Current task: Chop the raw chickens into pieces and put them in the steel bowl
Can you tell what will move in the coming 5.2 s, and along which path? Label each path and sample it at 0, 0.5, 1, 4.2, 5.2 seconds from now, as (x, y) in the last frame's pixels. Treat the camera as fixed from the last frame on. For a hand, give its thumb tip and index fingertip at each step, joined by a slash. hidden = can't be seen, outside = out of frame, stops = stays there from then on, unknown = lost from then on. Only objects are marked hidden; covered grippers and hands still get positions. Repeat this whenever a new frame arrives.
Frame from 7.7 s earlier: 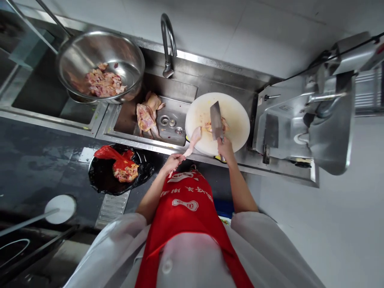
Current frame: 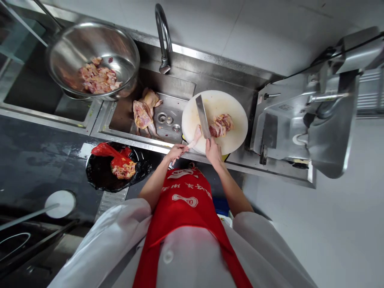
steel cleaver: (203, 118) (279, 49) (209, 112) (208, 118) hidden
left hand: (189, 147)/(188, 151) (188, 148)/(187, 151) (186, 147)/(185, 151) (186, 139)/(185, 142) (187, 138)/(184, 140)
right hand: (207, 141)/(207, 140) (221, 122)/(221, 120) (209, 133)/(209, 130) (213, 132)/(213, 136) unknown

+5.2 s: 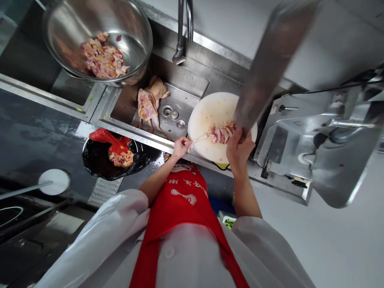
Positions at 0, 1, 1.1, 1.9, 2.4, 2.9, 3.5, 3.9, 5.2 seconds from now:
steel cleaver: hidden (210, 139) (206, 128) (206, 128) (217, 127) (216, 127) (201, 120) (194, 112) hidden
raw chicken leg with foot: (198, 140) (199, 146) (196, 144) (188, 137) (203, 138) (190, 139) (188, 136) (191, 132) (194, 128)
left hand: (193, 142)/(189, 143) (193, 145)/(191, 144) (192, 146)/(191, 144) (185, 137)/(182, 136) (201, 138)/(207, 138) (187, 142)/(188, 139) (184, 136)/(184, 140) (187, 132)/(187, 136) (190, 129)/(188, 133)

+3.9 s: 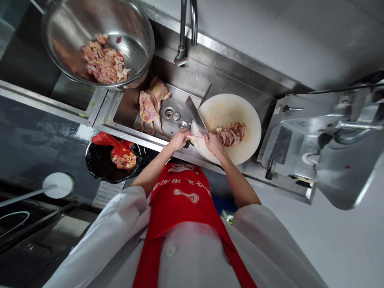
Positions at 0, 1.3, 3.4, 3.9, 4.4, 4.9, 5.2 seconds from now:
steel cleaver: (197, 117) hidden (202, 124) (211, 118) (217, 124) (222, 129) (222, 128)
raw chicken leg with foot: (194, 137) (197, 133) (197, 140) (156, 132) (152, 128) (204, 130) (207, 133)
left hand: (191, 137)/(191, 141) (194, 134)/(191, 138) (198, 130)/(194, 131) (151, 130)/(146, 132) (153, 131)/(147, 132) (200, 133)/(205, 130) (201, 132)/(204, 132)

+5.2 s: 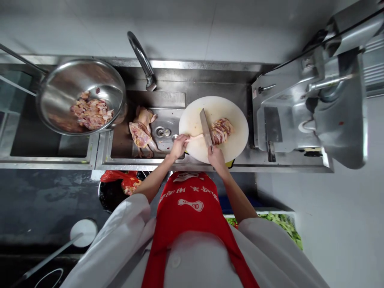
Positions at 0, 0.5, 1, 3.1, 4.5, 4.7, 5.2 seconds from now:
steel cleaver: (206, 130) (211, 85) hidden hidden (199, 131) (201, 131) (187, 133)
raw chicken leg with foot: (194, 138) (192, 136) (190, 139) (188, 149) (186, 144) (191, 146) (188, 149)
left hand: (188, 140)/(191, 139) (188, 141)/(191, 141) (188, 145)/(191, 144) (187, 149)/(187, 151) (186, 148)/(187, 148) (192, 150)/(194, 150) (188, 151)/(190, 152)
right hand: (209, 146)/(209, 148) (207, 132)/(207, 130) unknown

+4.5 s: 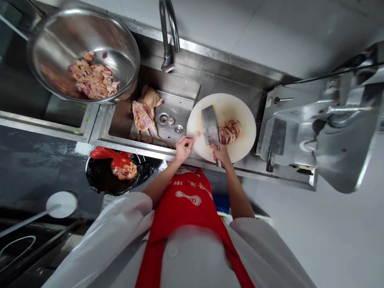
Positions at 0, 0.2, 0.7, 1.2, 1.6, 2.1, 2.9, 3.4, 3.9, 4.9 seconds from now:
steel cleaver: (210, 126) (212, 128) (197, 126) (248, 141) (259, 166) (249, 162) (245, 161) (223, 162) (213, 154) (224, 144)
handful of chopped chicken pieces: hidden hidden (213, 134) (214, 133) (211, 133) (212, 135) (206, 131) (143, 94) hidden hidden
left hand: (194, 141)/(195, 142) (199, 145)/(202, 145) (195, 145)/(196, 146) (217, 148)/(219, 129) (214, 141)/(219, 129) (214, 139)/(216, 130) (211, 135)/(210, 133) (145, 81)/(144, 87) unknown
right hand: (210, 143)/(209, 147) (213, 144)/(212, 147) (203, 146)/(202, 149) (238, 161)/(233, 166) (247, 181)/(240, 185) (247, 178)/(244, 180) (245, 184)/(247, 187) (224, 183)/(222, 182) (212, 175)/(211, 178) (228, 162)/(225, 162)

